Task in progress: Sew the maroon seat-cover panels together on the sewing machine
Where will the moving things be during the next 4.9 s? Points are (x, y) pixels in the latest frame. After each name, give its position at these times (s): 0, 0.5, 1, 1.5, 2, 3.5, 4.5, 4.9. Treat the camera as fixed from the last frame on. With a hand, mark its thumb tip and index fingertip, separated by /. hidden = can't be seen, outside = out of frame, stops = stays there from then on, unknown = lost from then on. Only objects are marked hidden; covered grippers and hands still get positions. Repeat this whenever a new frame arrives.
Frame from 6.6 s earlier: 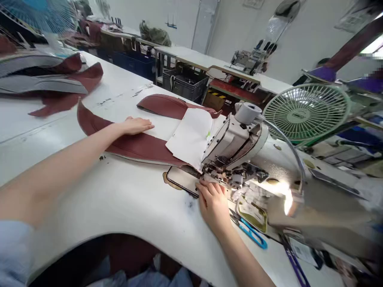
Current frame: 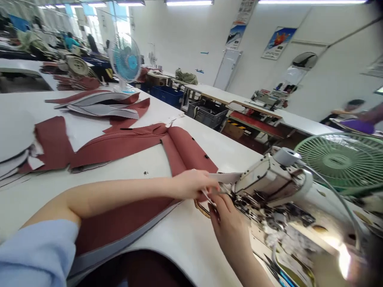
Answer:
large maroon seat-cover panel assembly: (174, 155) (184, 163) (184, 171) (194, 173) (194, 174) (198, 177) (202, 178) (202, 179)
notched maroon strip with white backing: (218, 179) (206, 132) (204, 173) (210, 175) (211, 175) (211, 174) (215, 172) (214, 173)
left hand: (206, 195)/(216, 191) (207, 106)/(214, 111) (213, 200)/(221, 205) (222, 207)/(227, 211) (222, 206)/(225, 211) (224, 205)/(227, 212) (230, 207)/(228, 211) (231, 211)/(226, 215)
right hand: (214, 207)/(209, 202) (194, 194)/(197, 179) (211, 237)/(205, 221) (212, 239)/(208, 222) (212, 241)/(208, 222) (213, 245)/(210, 223) (219, 234)/(217, 217) (221, 232)/(218, 220)

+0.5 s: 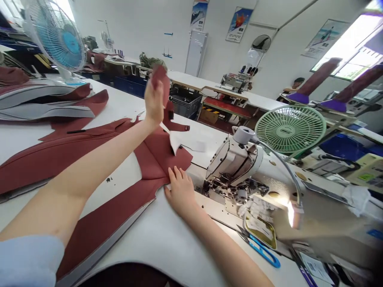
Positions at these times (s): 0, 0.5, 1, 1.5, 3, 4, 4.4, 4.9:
large maroon seat-cover panel assembly: (150, 158) (155, 167) (170, 167) (171, 167) (178, 171) (186, 174) stops
notched maroon strip with white backing: (169, 120) (176, 164) (181, 164) (183, 164) (183, 163) (186, 160) (185, 161) (185, 157)
left hand: (162, 89)/(173, 95) (188, 188)/(196, 190) (196, 192)/(202, 194) (197, 191)/(201, 194) (199, 189)/(202, 194) (204, 190)/(203, 194) (205, 194)/(201, 198) (201, 196)/(197, 201)
right hand: (168, 187)/(169, 171) (188, 223)/(181, 210) (189, 225)/(184, 210) (189, 227)/(184, 210) (190, 230)/(187, 210) (196, 217)/(193, 202) (197, 215)/(194, 205) (199, 215)/(196, 205)

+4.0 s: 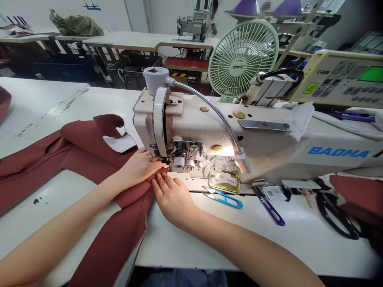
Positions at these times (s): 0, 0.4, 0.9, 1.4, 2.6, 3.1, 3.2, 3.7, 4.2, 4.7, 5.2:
large maroon seat-cover panel assembly: (87, 162) (88, 163) (90, 162) (87, 161) (84, 159) (83, 158) stops
notched maroon strip with white backing: (126, 140) (125, 141) (122, 136) (115, 134) (127, 149) (127, 149) (127, 149) (126, 154) stops
left hand: (160, 164)/(163, 167) (163, 167)/(162, 173) (159, 171)/(156, 177) (156, 172)/(158, 175) (156, 176)/(165, 173) stops
right hand: (159, 194)/(154, 180) (160, 191)/(157, 182) (160, 191)/(157, 182) (161, 186)/(158, 177) (188, 166)/(192, 176) (188, 165)/(189, 174) (186, 165)/(187, 173) (163, 196)/(162, 191) (318, 124)/(320, 102) (325, 118)/(319, 96) (322, 118)/(316, 97)

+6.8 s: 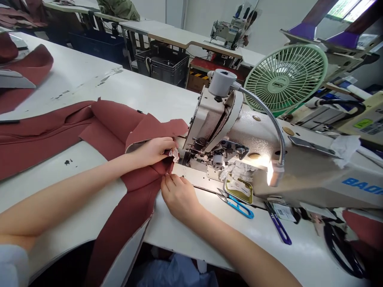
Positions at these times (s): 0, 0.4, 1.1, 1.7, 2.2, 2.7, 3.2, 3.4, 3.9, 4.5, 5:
large maroon seat-cover panel assembly: (103, 138) (106, 143) (102, 142) (102, 141) (102, 141) (101, 140) (101, 140) (98, 140) (95, 143) (96, 144) (93, 143)
notched maroon strip with white backing: (153, 131) (157, 141) (153, 145) (154, 143) (154, 142) (153, 142) (153, 140) (151, 141) (147, 141) (149, 141) (145, 139)
blue thread snips: (238, 206) (238, 206) (197, 185) (182, 180) (181, 180) (180, 180) (194, 184) (202, 187) (180, 183) (185, 182) (172, 177)
left hand: (166, 154)/(172, 158) (164, 170)/(173, 173) (162, 178)/(167, 185) (163, 181)/(165, 185) (163, 181)/(163, 185) (163, 180)/(162, 185) (163, 178)/(160, 183) (161, 179)/(158, 183) (159, 179)/(154, 183) (159, 179)/(154, 183) (159, 178)/(151, 181)
right hand: (166, 189)/(162, 184) (188, 201)/(181, 192) (199, 189)/(199, 187) (183, 183)/(188, 188) (184, 183)/(189, 189) (182, 183)/(187, 188) (190, 188)/(197, 188) (196, 187)/(205, 190) (178, 185)/(185, 182) (180, 182)/(187, 181) (173, 179)/(172, 178)

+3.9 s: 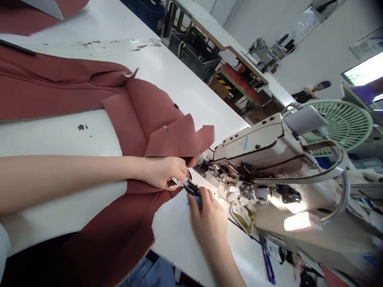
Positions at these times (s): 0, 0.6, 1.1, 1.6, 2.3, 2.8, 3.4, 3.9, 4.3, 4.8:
large maroon seat-cover panel assembly: (124, 121) (125, 122) (123, 120) (123, 125) (135, 130) (137, 130) (140, 129) (140, 128) (142, 131) (141, 131)
notched maroon strip with white backing: (178, 140) (179, 139) (177, 137) (175, 142) (179, 138) (181, 139) (184, 141) (182, 141) (185, 142) (185, 136)
blue thread snips: (196, 195) (202, 196) (191, 186) (235, 219) (241, 222) stops
left hand: (178, 185)/(174, 188) (177, 184)/(173, 187) (179, 183)/(171, 185) (182, 194)/(181, 183) (186, 179)/(183, 178) (186, 179)/(184, 181) (189, 182)/(187, 186) (187, 186)/(187, 190) (190, 185)/(187, 189) (187, 178)/(184, 180)
right hand: (192, 195)/(197, 194) (196, 193)/(201, 194) (189, 187)/(186, 184) (222, 225)/(233, 214) (187, 182)/(184, 187) (189, 183)/(186, 187) (186, 186)/(188, 188) (187, 189)/(191, 191) (189, 188)/(191, 188) (197, 186)/(196, 187)

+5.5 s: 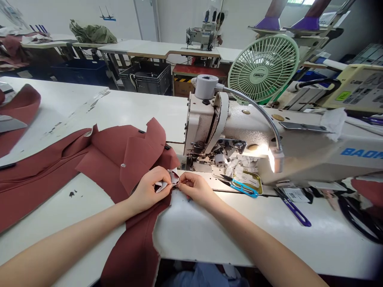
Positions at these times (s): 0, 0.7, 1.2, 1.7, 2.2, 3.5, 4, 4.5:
large maroon seat-cover panel assembly: (102, 168) (100, 167) (102, 168) (107, 168) (110, 167) (113, 167) stops
notched maroon strip with white backing: (144, 153) (143, 153) (144, 150) (150, 146) (156, 146) (154, 148) (151, 146) (156, 144)
left hand: (171, 184)/(169, 188) (174, 183)/(173, 187) (179, 176)/(181, 177) (184, 162)/(183, 164) (186, 158)/(188, 160) (176, 176)/(186, 170) (177, 165)/(185, 168) (184, 170)/(190, 172)
right hand: (176, 186)/(180, 187) (185, 187)/(180, 185) (166, 212)/(174, 190) (188, 187)/(183, 179) (191, 182)/(189, 177) (189, 191)/(187, 177) (184, 193)/(183, 181) (188, 191)/(185, 179)

